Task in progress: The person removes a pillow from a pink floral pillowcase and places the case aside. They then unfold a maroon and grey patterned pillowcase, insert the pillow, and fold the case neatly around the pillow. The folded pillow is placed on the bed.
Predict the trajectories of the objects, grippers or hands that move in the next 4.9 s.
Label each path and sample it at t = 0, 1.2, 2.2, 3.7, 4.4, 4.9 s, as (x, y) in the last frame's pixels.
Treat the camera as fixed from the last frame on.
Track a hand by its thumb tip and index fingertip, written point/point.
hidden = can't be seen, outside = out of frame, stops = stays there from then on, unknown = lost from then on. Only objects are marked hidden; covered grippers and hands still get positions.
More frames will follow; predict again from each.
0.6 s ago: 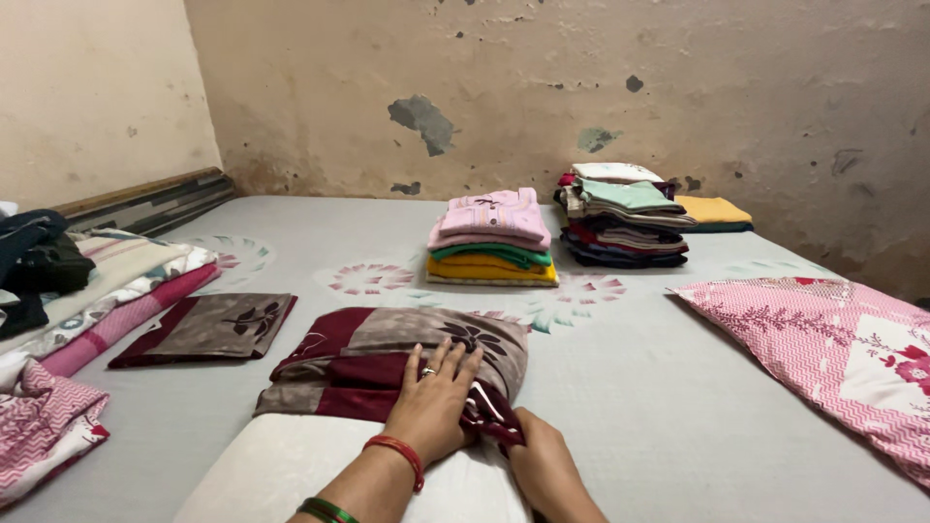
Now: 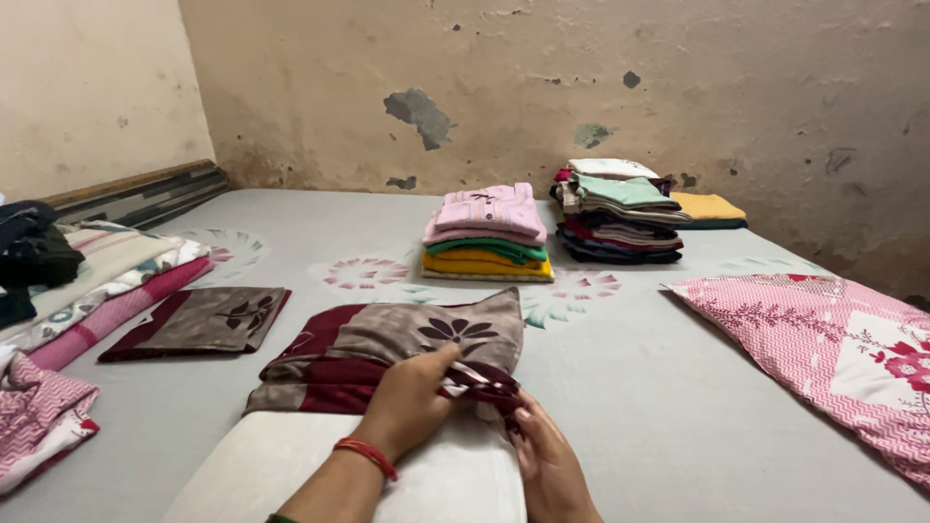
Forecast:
maroon and grey patterned pillowcase: (395, 356) (397, 365) (413, 368) (422, 338) (396, 351) (390, 353)
white pillow: (343, 468) (334, 468) (402, 486) (438, 447) (449, 465) (431, 471)
left hand: (459, 386)/(458, 363) (437, 411)/(459, 386) (311, 403)/(328, 383) (316, 376)/(334, 370) (307, 441)/(317, 437) (289, 423)/(306, 398)
right hand: (523, 413)/(503, 384) (492, 432)/(487, 426) (513, 434)/(518, 426) outside/(271, 473) (308, 474)/(332, 454) (308, 429)/(292, 364)

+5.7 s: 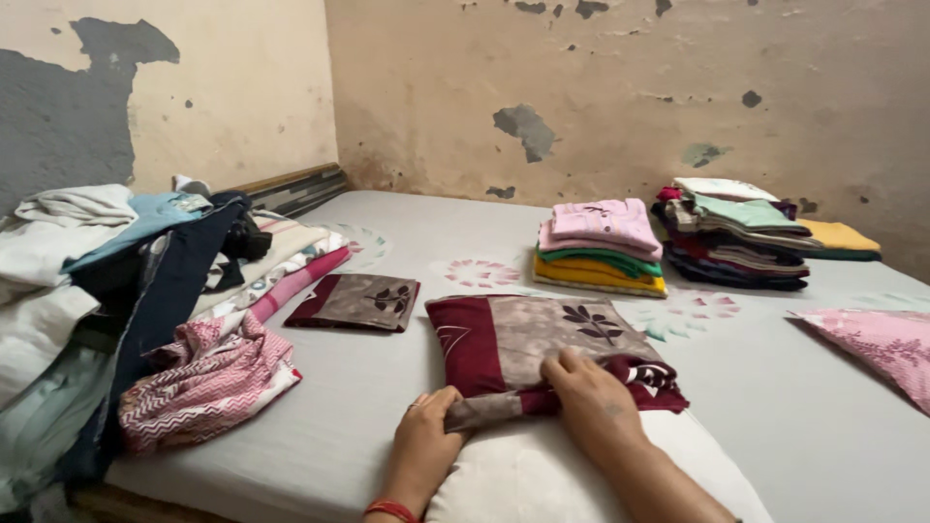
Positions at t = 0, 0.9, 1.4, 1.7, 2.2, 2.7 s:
maroon and grey patterned pillowcase: (546, 352) (542, 350) (543, 366) (537, 360) (539, 370) (547, 364)
white pillow: (574, 468) (539, 480) (560, 473) (557, 463) (549, 471) (550, 481)
left hand: (462, 423)/(459, 407) (730, 481)/(720, 478) (766, 411)/(724, 426) (751, 395)/(703, 417) (722, 403)/(696, 419) (665, 463)/(644, 420)
right hand: (565, 392)/(549, 375) (698, 426)/(686, 404) (665, 420)/(647, 403) (656, 406)/(631, 393) (672, 399)/(629, 392) (724, 385)/(656, 403)

